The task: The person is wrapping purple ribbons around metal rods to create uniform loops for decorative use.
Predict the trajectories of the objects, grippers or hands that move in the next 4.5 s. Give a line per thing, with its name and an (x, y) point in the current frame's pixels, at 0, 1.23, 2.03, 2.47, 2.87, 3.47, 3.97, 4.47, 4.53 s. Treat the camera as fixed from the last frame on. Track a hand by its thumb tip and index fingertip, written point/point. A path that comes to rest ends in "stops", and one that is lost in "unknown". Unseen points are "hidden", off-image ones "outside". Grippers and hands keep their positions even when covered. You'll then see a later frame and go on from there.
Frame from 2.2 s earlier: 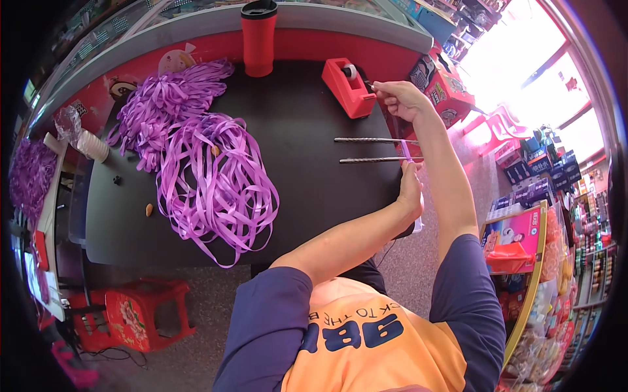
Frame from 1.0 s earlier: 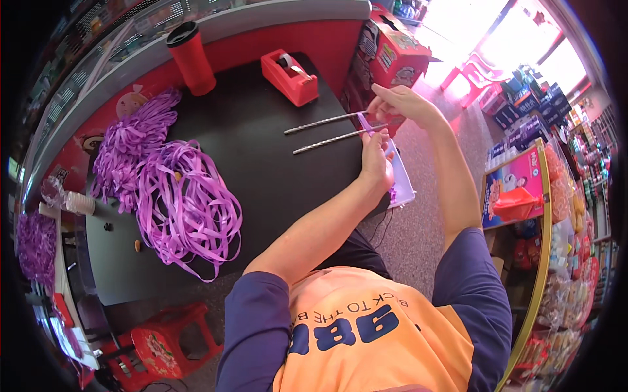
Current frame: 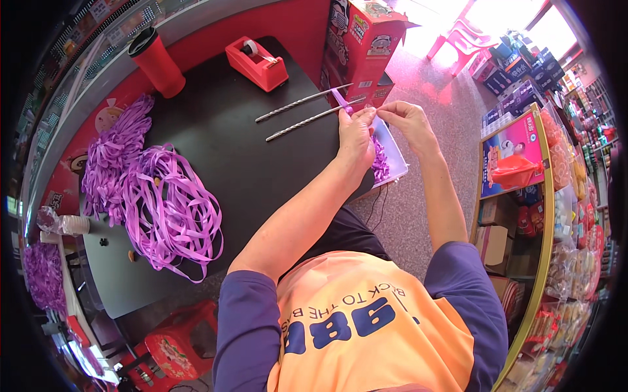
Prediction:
left hand: (373, 107)/(359, 101) (380, 118)/(354, 102) (375, 126)/(351, 106) stops
right hand: (381, 112)/(378, 111) (342, 98)/(348, 97) (345, 109)/(329, 102) (339, 104)/(329, 106) (339, 102)/(336, 106) (346, 98)/(342, 103) (352, 87)/(349, 100) (348, 92)/(341, 102) (346, 92)/(340, 102)

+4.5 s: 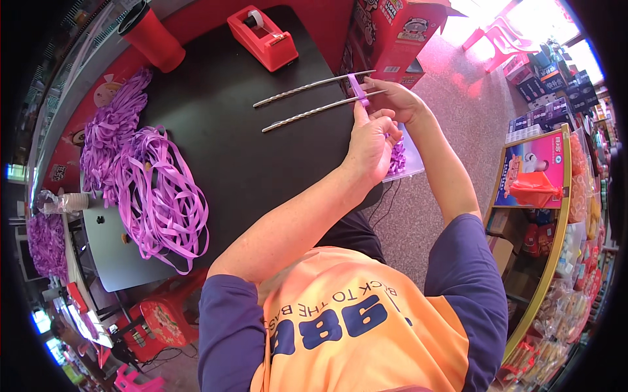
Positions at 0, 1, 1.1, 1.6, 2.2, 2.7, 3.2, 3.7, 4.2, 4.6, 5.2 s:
left hand: (395, 127)/(375, 94) (394, 125)/(370, 93) (394, 125)/(370, 93) (395, 125)/(376, 94) (396, 127)/(371, 90) (395, 128)/(372, 92) (391, 137)/(379, 94) (391, 132)/(368, 96) (390, 128)/(371, 93) (385, 122)/(375, 99) (376, 115)/(370, 102)
right hand: (366, 77)/(357, 88) (366, 89)/(351, 94) (364, 90)/(352, 92) (368, 79)/(357, 87) (370, 81)/(362, 86) (388, 85)/(385, 79) (370, 107)/(372, 101) (370, 108)/(372, 103) (371, 109)/(372, 103) (389, 89)/(388, 85) (368, 81)/(362, 86)

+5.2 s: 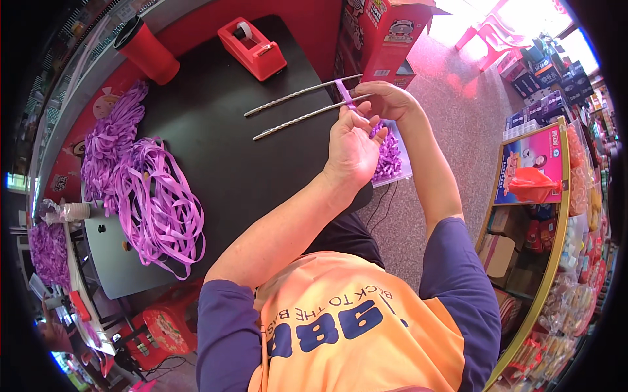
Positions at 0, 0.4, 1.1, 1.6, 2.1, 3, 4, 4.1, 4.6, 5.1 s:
purple ribbon: (345, 95) (345, 96) (347, 94) (347, 89) (352, 92) (353, 96) (388, 153) hidden hidden hidden
left hand: (366, 119)/(360, 106) (362, 122)/(361, 104) (390, 133)/(357, 96) (396, 130)/(361, 91) (394, 133)/(358, 97) (364, 221)/(388, 195) (300, 225)/(321, 210) (301, 223)/(321, 209) (310, 275)/(313, 273) (252, 278)/(252, 274)
right hand: (359, 85)/(354, 91) (343, 96)/(335, 99) (355, 82)/(364, 77) (350, 90)/(358, 86) (368, 88)/(372, 86) (341, 84)/(340, 84) (385, 146)/(385, 149) (374, 154)/(374, 157) (434, 125)/(428, 117) (159, 201)/(155, 195)

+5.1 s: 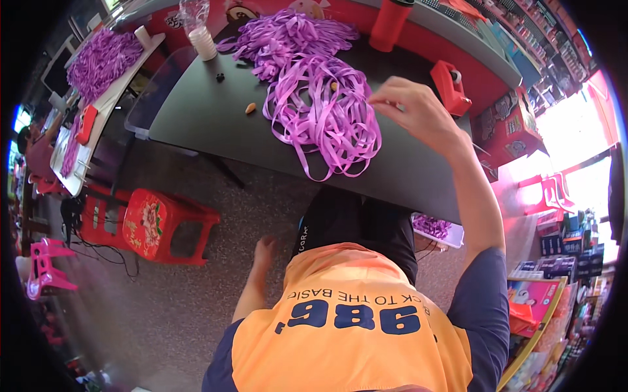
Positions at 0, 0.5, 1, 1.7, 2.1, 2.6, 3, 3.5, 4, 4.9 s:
purple ribbon: hidden hidden hidden hidden (339, 77) (372, 80) (386, 98) (444, 112) (473, 174) (488, 177)
purple ribbon: (359, 167) (356, 168) (415, 99) (383, 109) stops
left hand: (274, 242)/(274, 240) (261, 286)/(262, 289) (270, 248)/(272, 248) (267, 274)/(265, 272) (268, 273)/(267, 273) (258, 262)/(259, 262) (336, 114)/(335, 98) (349, 80)/(352, 79) (339, 99)/(338, 95) (504, 172)/(505, 166)
right hand: (381, 108)/(378, 101) (359, 171)/(355, 160) (441, 118)/(436, 117) (357, 83)/(353, 78) (341, 79)/(335, 76) (376, 69)/(373, 64) (391, 91)/(385, 81) (471, 104)/(462, 93) (554, 217)/(555, 206) (507, 176)/(502, 175)

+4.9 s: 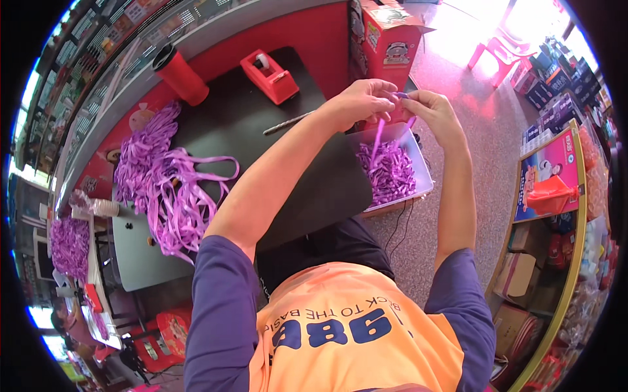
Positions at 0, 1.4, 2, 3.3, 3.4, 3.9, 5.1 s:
purple ribbon: (382, 125) (347, 120) (351, 122) (350, 147) (351, 146) (357, 136) (340, 79)
left hand: (392, 106)/(395, 94) (344, 104)/(342, 101) (343, 105)/(343, 102) (342, 103)/(342, 99) (342, 103)/(342, 99) (347, 103)/(344, 100) (342, 113)/(344, 105)
right hand: (406, 104)/(402, 105) (360, 112)/(354, 111) (354, 135)/(353, 131) (360, 198)/(359, 193) (362, 200)/(361, 196) (383, 225)/(380, 219) (327, 13)/(320, 26)

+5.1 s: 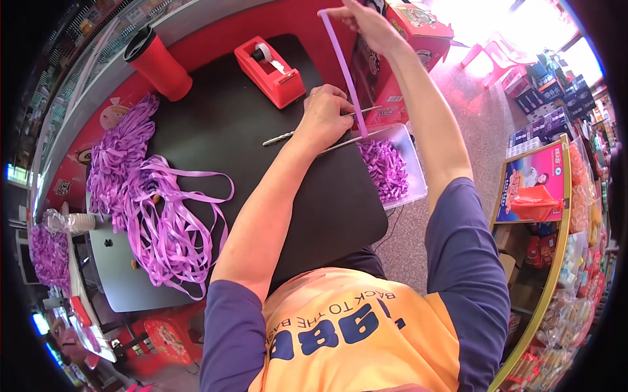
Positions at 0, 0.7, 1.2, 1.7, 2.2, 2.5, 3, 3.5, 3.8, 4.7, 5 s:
purple ribbon: (347, 80) (355, 129) (369, 154) (360, 127) (356, 113) (361, 123) (356, 108) (354, 110) (351, 109) (360, 124) (358, 120)
left hand: (347, 121)/(350, 111) (347, 121)/(347, 112) (349, 116)/(349, 109) (350, 117)/(350, 110) (350, 119)/(348, 110) (348, 119)/(346, 108) (345, 116)/(338, 102) (345, 116)/(337, 100) (343, 117)/(335, 101) (348, 116)/(351, 106) (346, 111)/(347, 99)
right hand: (340, 1)/(326, 14) (358, 143)/(351, 147) (401, 212)/(388, 206) (438, 137)/(390, 136) (361, 68)/(346, 80) (360, 110)/(347, 119) (356, 86)/(346, 76) (355, 75)/(343, 74) (352, 78)/(340, 75) (378, 151)/(371, 141) (376, 134)/(368, 133)

